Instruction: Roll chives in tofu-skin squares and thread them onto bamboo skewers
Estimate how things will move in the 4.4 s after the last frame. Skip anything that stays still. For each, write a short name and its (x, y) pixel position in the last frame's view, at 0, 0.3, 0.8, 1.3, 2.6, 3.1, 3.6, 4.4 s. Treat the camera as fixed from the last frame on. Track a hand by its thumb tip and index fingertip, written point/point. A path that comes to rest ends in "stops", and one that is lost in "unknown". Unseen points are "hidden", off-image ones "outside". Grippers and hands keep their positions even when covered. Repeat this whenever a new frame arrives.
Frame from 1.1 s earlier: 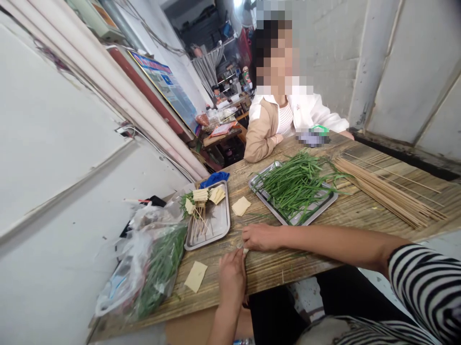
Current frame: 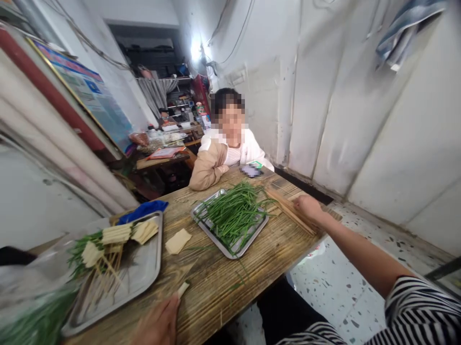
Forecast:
bamboo skewer: hidden hidden (203, 304) (206, 302) (203, 300) (195, 293) (194, 292) (221, 267)
left hand: (174, 312)/(183, 295) (176, 302)/(182, 292) (175, 299)/(182, 290) (174, 300)/(182, 289) (172, 301)/(183, 289) (172, 301)/(183, 289) (177, 299)/(183, 289) (195, 261)/(198, 246)
right hand: (298, 205)/(299, 208) (294, 200)/(298, 206) (237, 320)/(224, 315) (237, 316)/(225, 311) (226, 311)/(226, 322) (211, 299)/(211, 303) (209, 299)/(205, 299) (187, 240)/(186, 240)

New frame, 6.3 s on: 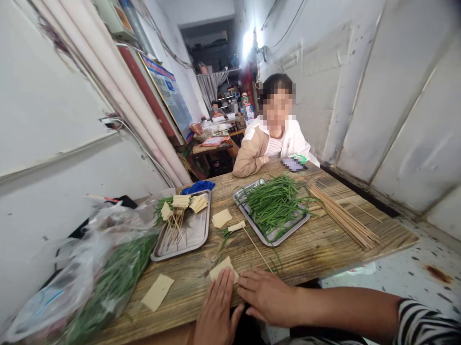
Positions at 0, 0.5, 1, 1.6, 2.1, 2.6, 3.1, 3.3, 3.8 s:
small bunch of chives: hidden hidden hidden (268, 214) (272, 215) (270, 209) (268, 201) (266, 196) (265, 192)
left hand: (239, 303)/(236, 276) (234, 300)/(229, 273) (229, 300)/(221, 273) (268, 217)/(270, 220) (269, 216)/(270, 223) (270, 209)/(271, 212) (267, 199)/(271, 198) (266, 195)/(270, 194) (268, 193)/(273, 195)
right hand: (245, 313)/(236, 288) (274, 208)/(272, 206) (272, 205)/(272, 207) (274, 216)/(275, 218) (279, 212)/(278, 212) (277, 207)/(276, 208) (269, 199)/(271, 202) (267, 195)/(270, 197) (264, 192)/(269, 195)

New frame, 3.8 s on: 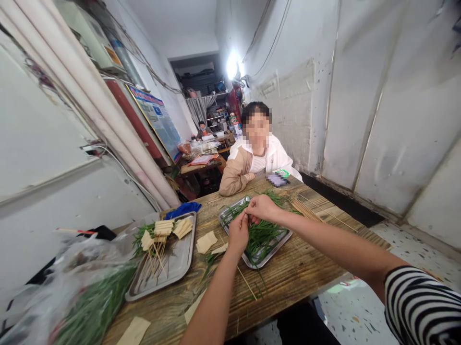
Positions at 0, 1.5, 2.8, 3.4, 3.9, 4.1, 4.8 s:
small bunch of chives: (246, 213) (187, 284) (190, 267) (179, 304) (182, 304) (188, 308) (202, 312)
left hand: (248, 214)/(254, 214) (199, 273)/(192, 286) (185, 269)/(199, 266) (182, 305)/(179, 318) (181, 307)/(188, 298) (186, 316)/(191, 302) (198, 326)/(206, 313)
right hand: (245, 213)/(249, 215) (205, 271)/(204, 270) (195, 294)/(191, 281) (185, 309)/(186, 307) (190, 303)/(188, 306) (193, 309)/(193, 310) (210, 310)/(213, 312)

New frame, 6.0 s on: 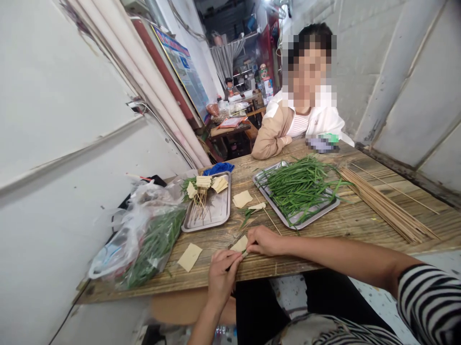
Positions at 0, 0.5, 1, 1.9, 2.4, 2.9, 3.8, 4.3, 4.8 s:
left hand: (241, 257)/(245, 256) (241, 255)/(245, 255) (241, 254)/(245, 253) (241, 258)/(243, 253) (241, 254)/(244, 256) (238, 258)/(242, 253) (237, 252)/(239, 258) (232, 261)/(236, 252) (233, 255)/(236, 253)

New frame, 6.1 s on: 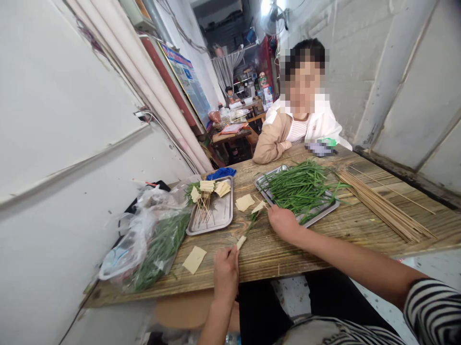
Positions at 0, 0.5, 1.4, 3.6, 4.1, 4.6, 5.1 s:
tofu-skin chive roll: (259, 207) (258, 250) (258, 255) (255, 254) (249, 251) (244, 247) (244, 246)
bamboo skewer: (268, 206) (268, 251) (269, 255) (266, 252) (258, 249) (249, 245) hidden
right hand: (275, 216)/(273, 217) (282, 251)/(276, 256) (281, 263)/(277, 265) (278, 261)/(275, 264) (271, 258)/(267, 260) (257, 250)/(257, 252) (251, 245)/(246, 242)

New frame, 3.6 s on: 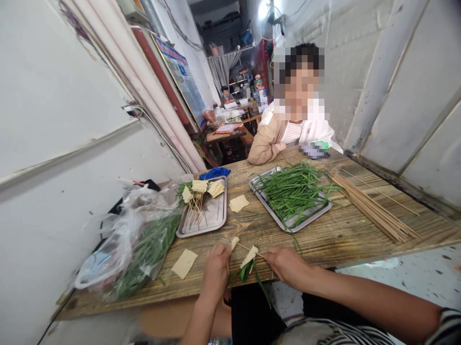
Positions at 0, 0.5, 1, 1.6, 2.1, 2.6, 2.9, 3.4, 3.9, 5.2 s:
tofu-skin chive roll: (249, 256) (243, 253) (237, 250) (237, 248) (234, 255) (236, 252) (236, 253) (243, 255) (308, 276) (290, 193)
bamboo skewer: (261, 255) (254, 252) (244, 248) hidden hidden (281, 260) (280, 260) (282, 260) hidden (264, 218)
tofu-skin square: (233, 243) (233, 243) (232, 244) (233, 244) (228, 243) (233, 242) (232, 239) (235, 240) hidden (249, 219)
right hand: (272, 263)/(268, 267) (265, 261)/(261, 262) (250, 252)/(250, 254) (245, 247)/(240, 244) (236, 252)/(239, 250) (240, 253)/(242, 250) (240, 252)/(241, 251) (246, 253)/(249, 252) (319, 276)/(304, 278) (292, 194)/(293, 195)

